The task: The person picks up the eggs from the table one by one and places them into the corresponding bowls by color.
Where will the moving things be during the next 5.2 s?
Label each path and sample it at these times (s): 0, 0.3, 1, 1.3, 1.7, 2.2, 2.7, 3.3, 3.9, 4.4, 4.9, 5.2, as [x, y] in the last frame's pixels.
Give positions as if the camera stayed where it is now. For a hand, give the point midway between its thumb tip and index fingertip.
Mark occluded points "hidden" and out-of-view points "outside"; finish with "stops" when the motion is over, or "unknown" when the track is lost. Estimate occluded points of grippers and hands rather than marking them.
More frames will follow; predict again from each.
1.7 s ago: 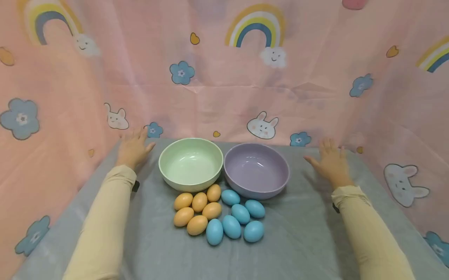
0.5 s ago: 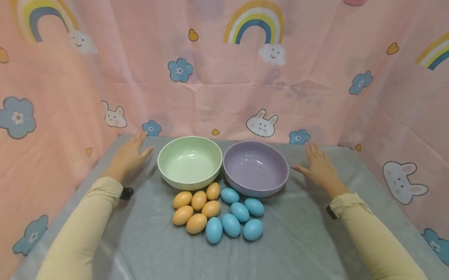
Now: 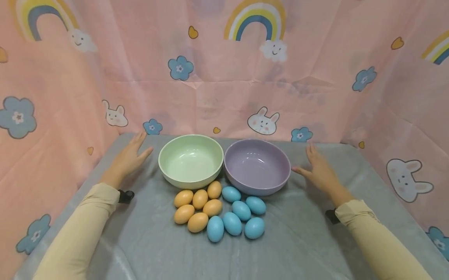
left hand: [157, 139] [158, 141] [160, 145] [161, 147] [163, 149] [166, 152] [168, 153] stops

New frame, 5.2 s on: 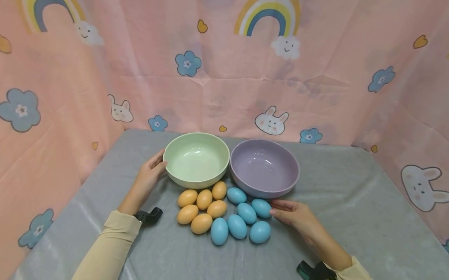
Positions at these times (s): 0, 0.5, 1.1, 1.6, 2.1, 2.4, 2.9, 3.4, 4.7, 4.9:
blue egg: [262, 208] [262, 208] [262, 208] [262, 207] [262, 208] [262, 208] [265, 208] [266, 207] [255, 186] [252, 183]
right hand: [275, 205] [273, 206] [271, 207] [271, 207] [271, 206] [271, 206] [274, 205] [275, 204] [264, 182] [262, 179]

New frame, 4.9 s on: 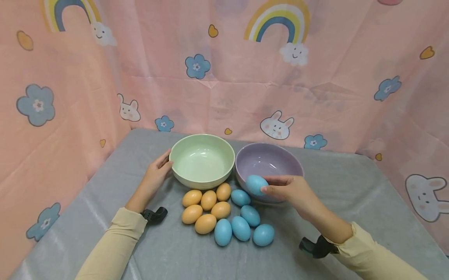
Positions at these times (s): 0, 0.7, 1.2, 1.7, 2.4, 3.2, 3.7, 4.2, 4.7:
blue egg: [257, 185] [245, 170] [234, 164] [219, 156] [203, 151] [194, 156] [193, 164] [192, 171] [193, 173]
right hand: [267, 182] [255, 167] [244, 162] [230, 154] [212, 150] [203, 155] [201, 163] [200, 170] [200, 171]

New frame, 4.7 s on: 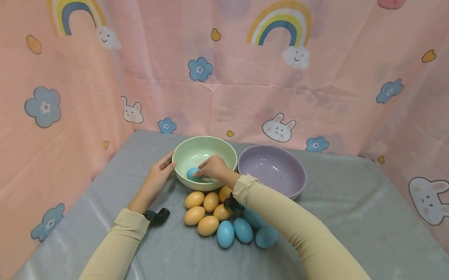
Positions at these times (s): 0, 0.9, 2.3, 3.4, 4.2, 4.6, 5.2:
blue egg: [195, 174] [196, 174] [208, 169] stops
right hand: [202, 173] [203, 174] [234, 175] [272, 198] [284, 218] [280, 224] [277, 226]

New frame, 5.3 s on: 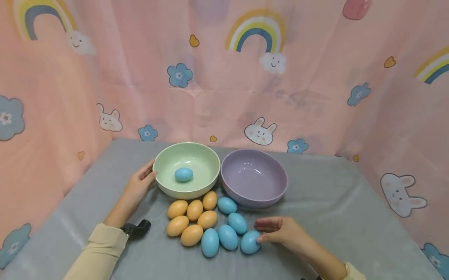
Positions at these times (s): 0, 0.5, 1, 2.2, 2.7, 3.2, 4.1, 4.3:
blue egg: [250, 242] [250, 242] [251, 242] [251, 237] [249, 218] [240, 207] [226, 185] [221, 180]
right hand: [261, 229] [259, 234] [258, 235] [257, 230] [255, 212] [247, 202] [233, 179] [230, 175]

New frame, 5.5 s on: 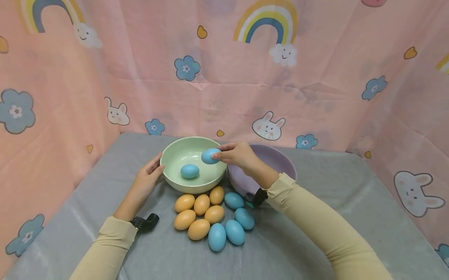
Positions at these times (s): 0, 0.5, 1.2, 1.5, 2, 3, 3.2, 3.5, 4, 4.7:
blue egg: [212, 156] [203, 147] [197, 147] [197, 149] [197, 156] [196, 162] stops
right hand: [221, 152] [212, 144] [206, 144] [206, 146] [205, 153] [204, 159] [203, 159] stops

